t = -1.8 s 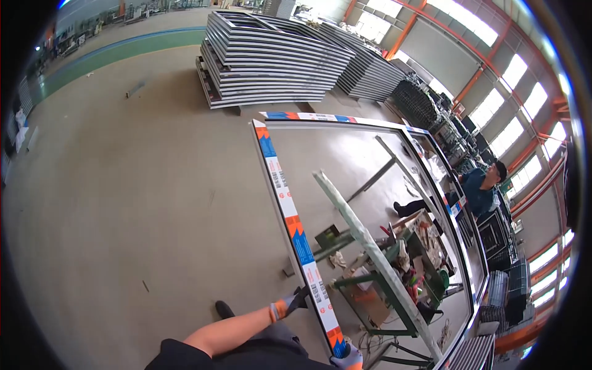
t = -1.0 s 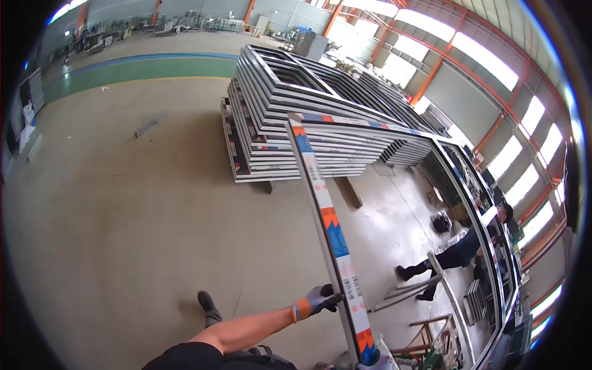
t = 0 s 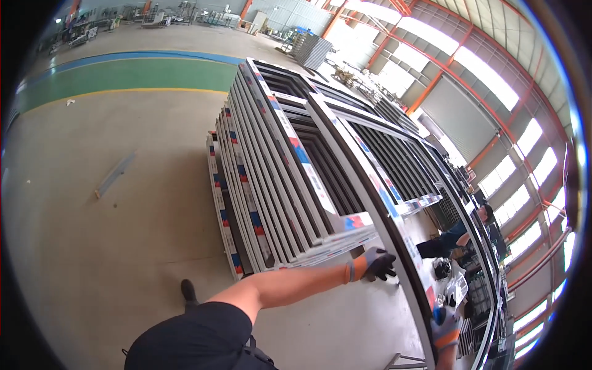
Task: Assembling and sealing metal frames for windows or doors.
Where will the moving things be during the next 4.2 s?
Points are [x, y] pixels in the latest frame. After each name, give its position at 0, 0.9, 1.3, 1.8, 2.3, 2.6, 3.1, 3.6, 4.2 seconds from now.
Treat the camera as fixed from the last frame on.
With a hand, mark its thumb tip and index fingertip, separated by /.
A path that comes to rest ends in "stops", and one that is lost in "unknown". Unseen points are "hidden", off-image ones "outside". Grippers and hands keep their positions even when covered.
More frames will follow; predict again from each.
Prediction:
large metal window frame with printed tape: [435, 217] [338, 91] [322, 79] [316, 80] [314, 72] [322, 72] [331, 80] [337, 90] [337, 95]
left hand: [392, 254]/[395, 259] [314, 110]/[318, 116] [297, 95]/[303, 99] [265, 73]/[269, 69] [268, 69]/[270, 67] [266, 66]/[268, 66] [267, 67]/[267, 69] [272, 70]/[272, 71] [273, 69]/[275, 69]
right hand: [430, 320]/[439, 316] [367, 145]/[374, 138] [342, 120]/[347, 115] [307, 113]/[314, 109] [293, 117]/[304, 117] [287, 117]/[298, 117] [285, 113]/[299, 113] [302, 138]/[314, 140] [308, 141]/[322, 137]

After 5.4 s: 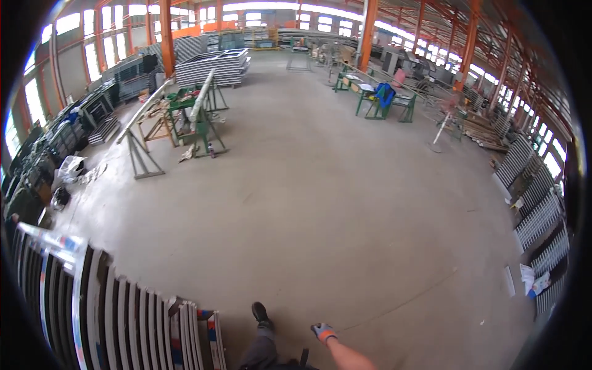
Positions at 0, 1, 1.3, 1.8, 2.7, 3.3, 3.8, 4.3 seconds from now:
left hand: outside [220, 215]/[219, 217] [225, 177]/[224, 180] [233, 115]/[234, 116] [235, 84]/[236, 86] [236, 97]/[237, 99] [239, 67]/[239, 69] [240, 62]/[238, 62]
right hand: [311, 326]/[315, 328] [317, 189]/[320, 194] [311, 153]/[311, 156] [284, 144]/[284, 147] [275, 115]/[275, 115] [283, 75]/[283, 76] [271, 80]/[272, 82] [264, 67]/[264, 68]

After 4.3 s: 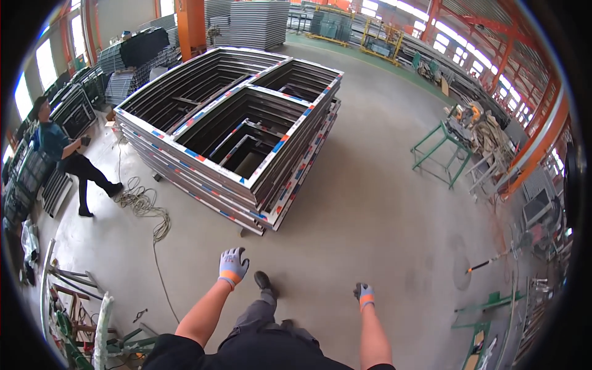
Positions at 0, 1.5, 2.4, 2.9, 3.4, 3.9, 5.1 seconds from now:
large metal window frame with printed tape: [231, 97] [193, 111] [85, 243] [62, 319] hidden hidden hidden
left hand: [248, 260]/[243, 250] [242, 208]/[240, 202] [162, 369]/outside outside unknown
right hand: [358, 284]/[357, 286] [286, 141]/[287, 143] [200, 288]/[203, 276] outside/[163, 363] outside unknown

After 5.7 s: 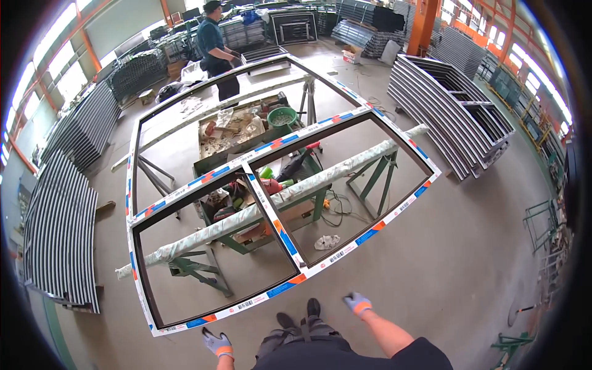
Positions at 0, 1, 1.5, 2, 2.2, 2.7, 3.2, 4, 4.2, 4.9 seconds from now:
left hand: [224, 332]/[206, 328] [344, 286]/[338, 287] [436, 218]/[436, 210] [432, 169]/[429, 161] [440, 164]/[436, 159] [437, 175]/[431, 174] [419, 173]/[418, 178] [442, 191]/[442, 197] [443, 187]/[443, 192] [440, 176]/[439, 182]
right hand: [350, 302]/[351, 301] [401, 356]/[398, 357] [460, 282]/[458, 284] [468, 266]/[466, 269] [475, 251]/[474, 253] [479, 178]/[479, 179] [465, 181]/[466, 183] [452, 148]/[453, 148] stops

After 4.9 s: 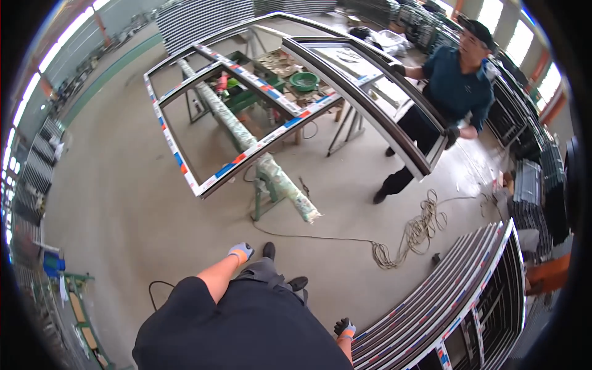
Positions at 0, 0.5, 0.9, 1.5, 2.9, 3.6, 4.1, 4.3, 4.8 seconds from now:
small brown window sash frame: [365, 92] [365, 92] [365, 92] [365, 92] [225, 103] [261, 96] [246, 86] [244, 84] [237, 78]
left hand: [251, 249]/[248, 251] [242, 256]/[239, 259] [243, 258]/[240, 260] [248, 254]/[246, 257] [250, 137]/[248, 139] [230, 144]/[223, 147] [237, 145]/[228, 146] [240, 145]/[232, 146] [256, 144]/[249, 146]
right hand: [344, 318]/[342, 319] [347, 314]/[343, 315] [346, 313]/[343, 314] [347, 313]/[344, 314] [324, 240]/[325, 243] [380, 257]/[379, 262] [387, 182]/[386, 184] [373, 161]/[371, 164] [312, 89]/[311, 91]

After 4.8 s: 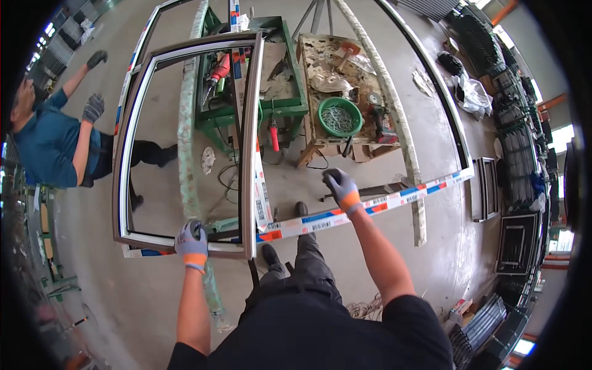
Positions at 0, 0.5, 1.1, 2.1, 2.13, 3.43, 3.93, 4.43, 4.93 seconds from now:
small brown window sash frame: [188, 139] [199, 143] [197, 145] [183, 155] [183, 156] [185, 145] stops
caulking gun with red handle: [274, 131] [276, 136] [288, 137] [344, 315] [343, 316] [333, 311] [332, 297] [341, 199] [334, 62]
left hand: [200, 230]/[193, 225] [197, 247]/[192, 240] [200, 243]/[195, 236] [218, 253]/[211, 241] [218, 256]/[213, 243] [251, 297]/[248, 293] unknown
right hand: [327, 177]/[325, 176] [269, 149]/[282, 148] [288, 150]/[288, 149] [380, 336]/[378, 308] [378, 337]/[375, 310] [364, 335]/[364, 318] [363, 315]/[355, 296] [367, 231]/[351, 225] [344, 95]/[339, 92]

